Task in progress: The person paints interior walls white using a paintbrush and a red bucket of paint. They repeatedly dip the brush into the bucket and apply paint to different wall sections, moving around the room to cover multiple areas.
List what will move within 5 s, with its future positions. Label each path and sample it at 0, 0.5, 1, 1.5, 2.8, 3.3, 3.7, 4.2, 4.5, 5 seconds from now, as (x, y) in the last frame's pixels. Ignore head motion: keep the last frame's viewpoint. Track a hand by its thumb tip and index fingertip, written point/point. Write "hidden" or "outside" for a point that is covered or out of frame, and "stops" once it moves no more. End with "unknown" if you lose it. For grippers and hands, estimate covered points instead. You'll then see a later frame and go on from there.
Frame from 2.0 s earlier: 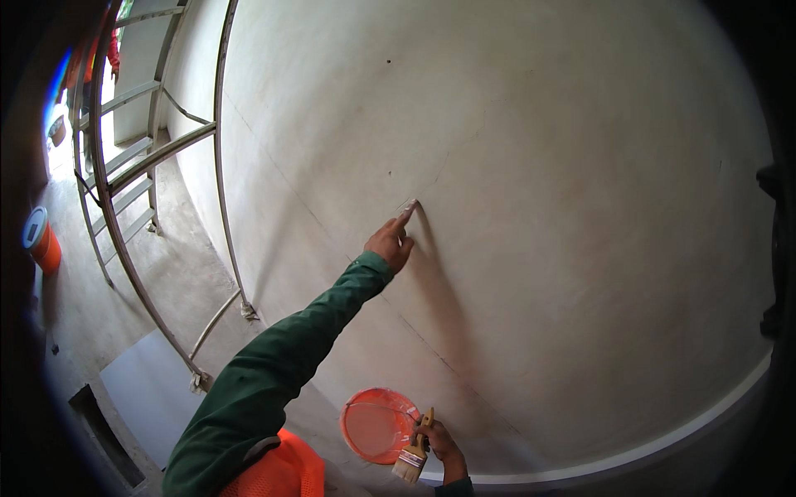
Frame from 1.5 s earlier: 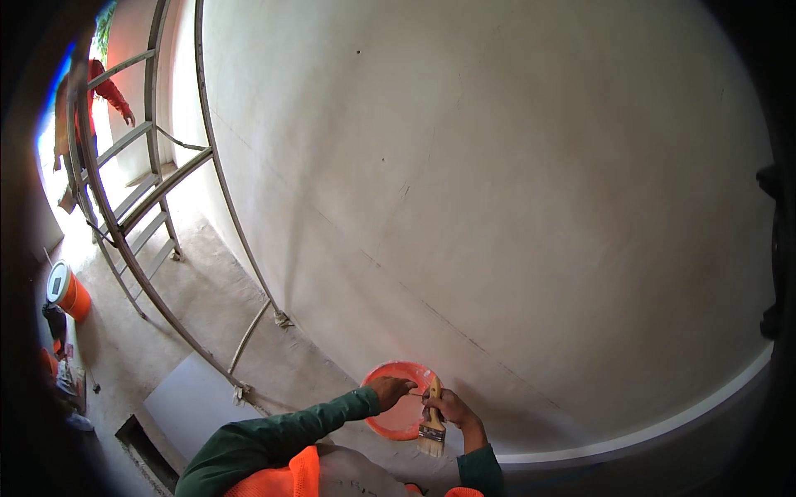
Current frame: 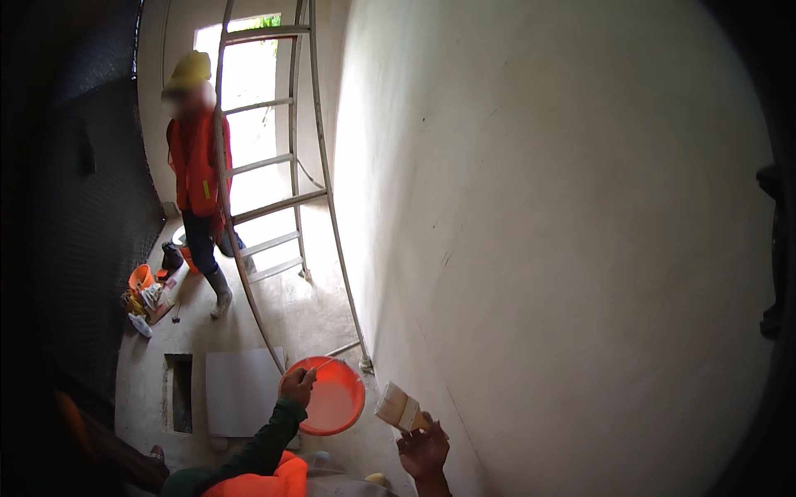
red paint bucket: (326, 396) (324, 397) (333, 368) hidden (330, 381) (298, 389) (275, 383) (270, 373) (274, 377) (263, 406)
wooden-handled paintbrush: (407, 414) (404, 412) (401, 380) hidden (405, 395) (380, 375) (357, 369) (357, 383) (359, 395) (346, 420)
left hand: (313, 369)/(313, 380) (314, 368)/(315, 378) (328, 352)/(328, 358) (336, 339)/(335, 346) (340, 355)/(338, 360) (307, 364)/(305, 367) (282, 360)/(281, 364) (265, 356)/(262, 357) (251, 353)/(255, 354) (230, 382)/(238, 386)
right hand: (439, 422)/(427, 413) (417, 427)/(414, 408) (425, 427)/(422, 403) (426, 436)/(432, 404) (421, 409)/(419, 397) (397, 372)/(385, 367) (374, 365)/(362, 359) (378, 381)/(368, 378) (380, 394)/(371, 392) (367, 415)/(352, 413)

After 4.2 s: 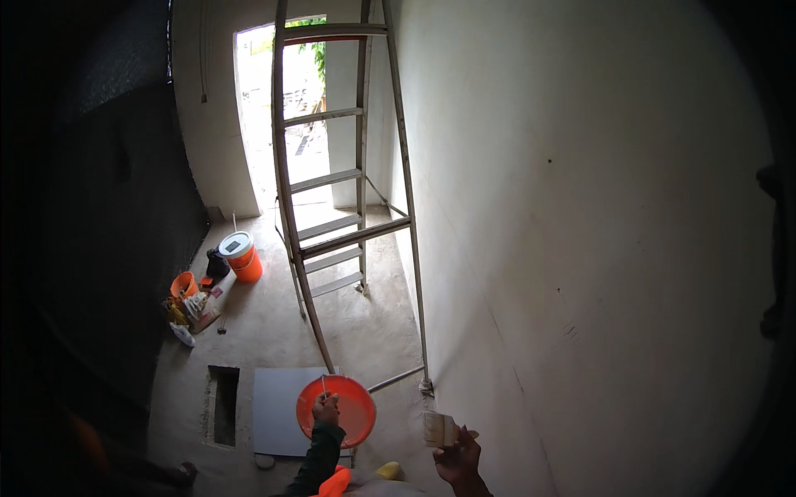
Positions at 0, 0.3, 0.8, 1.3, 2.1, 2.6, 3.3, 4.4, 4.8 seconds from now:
red paint bucket: (338, 411) (344, 417) (331, 446) (289, 465) outside (245, 452) (183, 412) (219, 233) (246, 200)
wooden-handled paintbrush: (445, 431) (445, 442) (425, 464) (434, 457) (436, 457) (388, 450) (242, 368) (273, 201) (308, 193)
left hand: (333, 394)/(329, 393) (320, 392)/(323, 392) (296, 424)/(303, 427) (248, 447)/(258, 445) (224, 491)/(231, 488) (209, 438)/(216, 435) (169, 403)/(175, 403) (207, 223)/(211, 226) (240, 190)/(243, 193)
right hand: (467, 429)/(458, 427) (466, 439)/(458, 438) (446, 458)/(431, 457) (458, 451)/(442, 449) (456, 450)/(443, 451) (405, 446)/(392, 443) (257, 357)/(247, 360) (280, 199)/(277, 199) (312, 192)/(311, 195)

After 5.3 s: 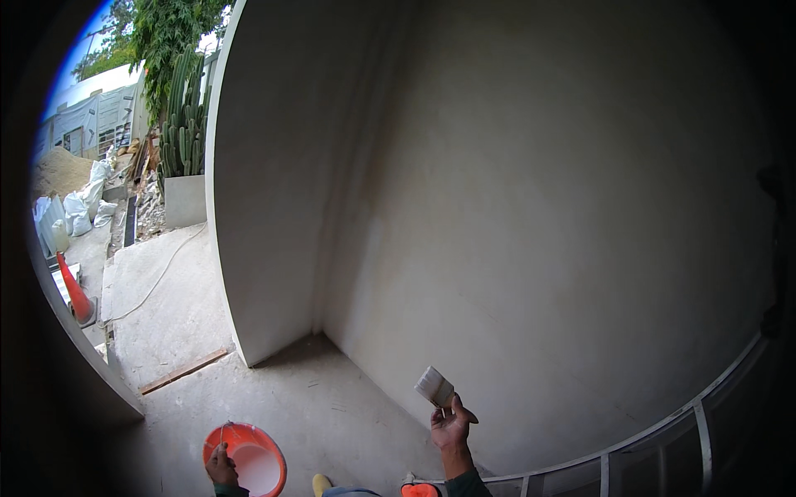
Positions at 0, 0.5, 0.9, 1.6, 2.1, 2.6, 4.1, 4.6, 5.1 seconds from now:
red paint bucket: (246, 461) (244, 355) (257, 318) (290, 323) (276, 330) (272, 330) (263, 329) stops
wooden-handled paintbrush: (442, 393) (410, 223) (378, 191) (366, 238) (341, 280) (353, 287) (412, 208) (388, 229) (370, 240)
left hand: (217, 443)/(223, 442) (239, 344)/(243, 342) (260, 312)/(263, 311) (294, 318)/(293, 318) (281, 326)/(280, 325) (275, 327)/(274, 326) (265, 326)/(267, 324) stops
right hand: (457, 398)/(454, 397) (413, 225)/(418, 222) (376, 191)/(380, 188) (369, 240)/(367, 237) (345, 276)/(343, 273) (356, 285)/(354, 283) (406, 224)/(400, 219) (386, 241)/(382, 238) (369, 250)/(364, 249)

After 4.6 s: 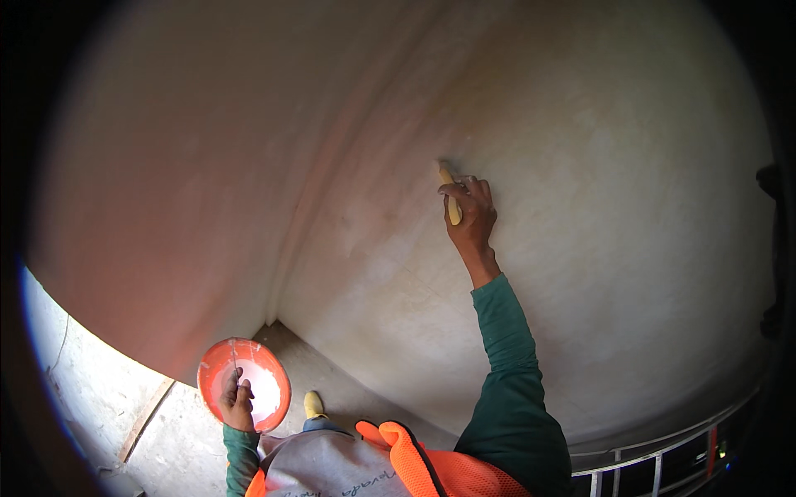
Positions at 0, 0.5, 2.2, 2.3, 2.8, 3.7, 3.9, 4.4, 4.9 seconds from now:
red paint bucket: (244, 385) (243, 386) (257, 386) (256, 384) (244, 356) (213, 397) (210, 403) (205, 432) (193, 446)
wooden-handled paintbrush: (449, 189) (407, 202) (563, 41) (569, 20) outside (453, 29) outside (356, 142) (293, 276)
left hand: (244, 382)/(240, 368) (244, 377)/(243, 364) (253, 377)/(259, 355) (255, 378)/(260, 355) (249, 372)/(249, 354) (217, 419)/(213, 396) (210, 419)/(207, 397) (204, 432)/(202, 409) (193, 439)/(190, 417)
right hand: (444, 207)/(439, 203) (406, 218)/(400, 217) (570, 53)/(569, 61) (581, 12)/(585, 24) outside (469, 36)/(453, 20) outside (357, 159)/(363, 146) (297, 277)/(293, 268)

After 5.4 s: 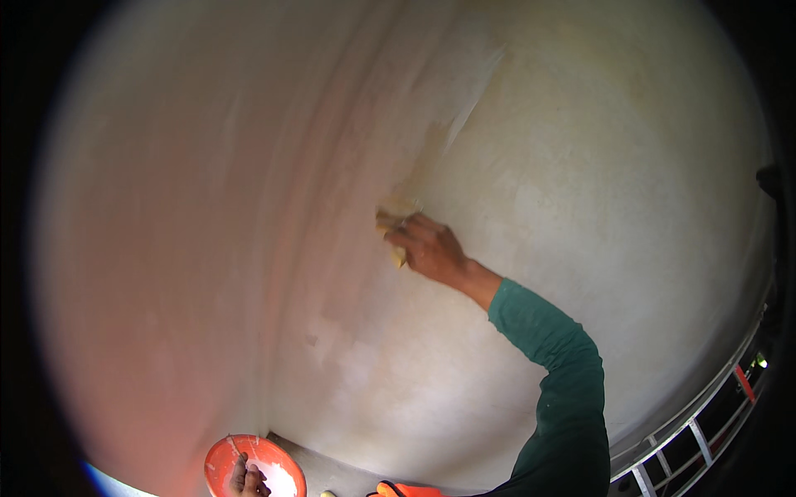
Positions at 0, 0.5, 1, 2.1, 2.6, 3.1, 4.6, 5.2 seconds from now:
red paint bucket: (255, 472) (255, 470) (243, 478) (236, 486) (238, 453) (246, 409) (338, 196) (375, 168)
wooden-handled paintbrush: (394, 227) (382, 247) (324, 302) (280, 446) (418, 159) (394, 155) (415, 84) (442, 80)
left hand: (256, 466)/(247, 451) (255, 464)/(248, 447) (241, 468)/(240, 454) (226, 471)/(231, 456) (241, 449)/(243, 438) (247, 416)/(250, 409) (340, 197)/(335, 197) (377, 169)/(373, 169)
right hand: (404, 247)/(388, 238) (394, 262)/(376, 259) (328, 312)/(317, 309) (299, 435)/(295, 435) (417, 165)/(429, 151) (394, 154)/(401, 144) (413, 84)/(417, 82) (443, 80)/(444, 78)

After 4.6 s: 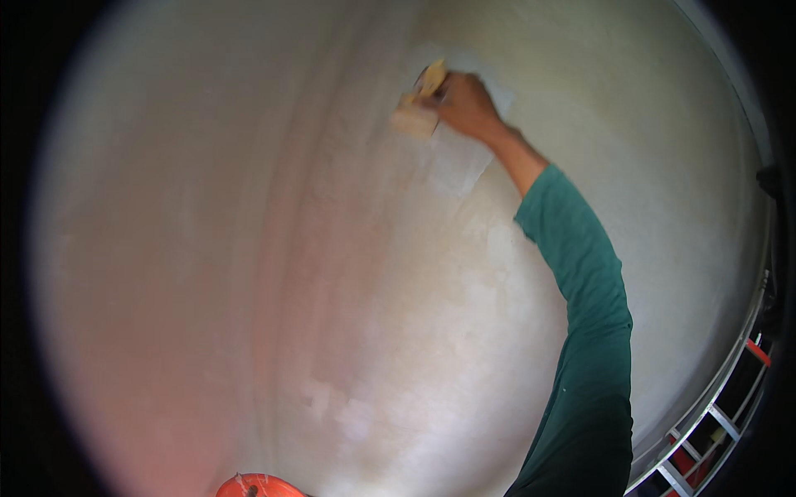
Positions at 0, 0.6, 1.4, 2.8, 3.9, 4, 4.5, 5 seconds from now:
red paint bucket: (260, 488) (350, 325) (426, 307) hidden hidden hidden hidden hidden
wooden-handled paintbrush: (422, 102) (467, 96) (488, 192) hidden hidden hidden hidden hidden
left hand: outside/(257, 483) (353, 330)/(347, 325) (427, 305)/(421, 301) unknown
right hand: (415, 100)/(427, 94) (469, 95)/(472, 92) (491, 196)/(488, 194) unknown

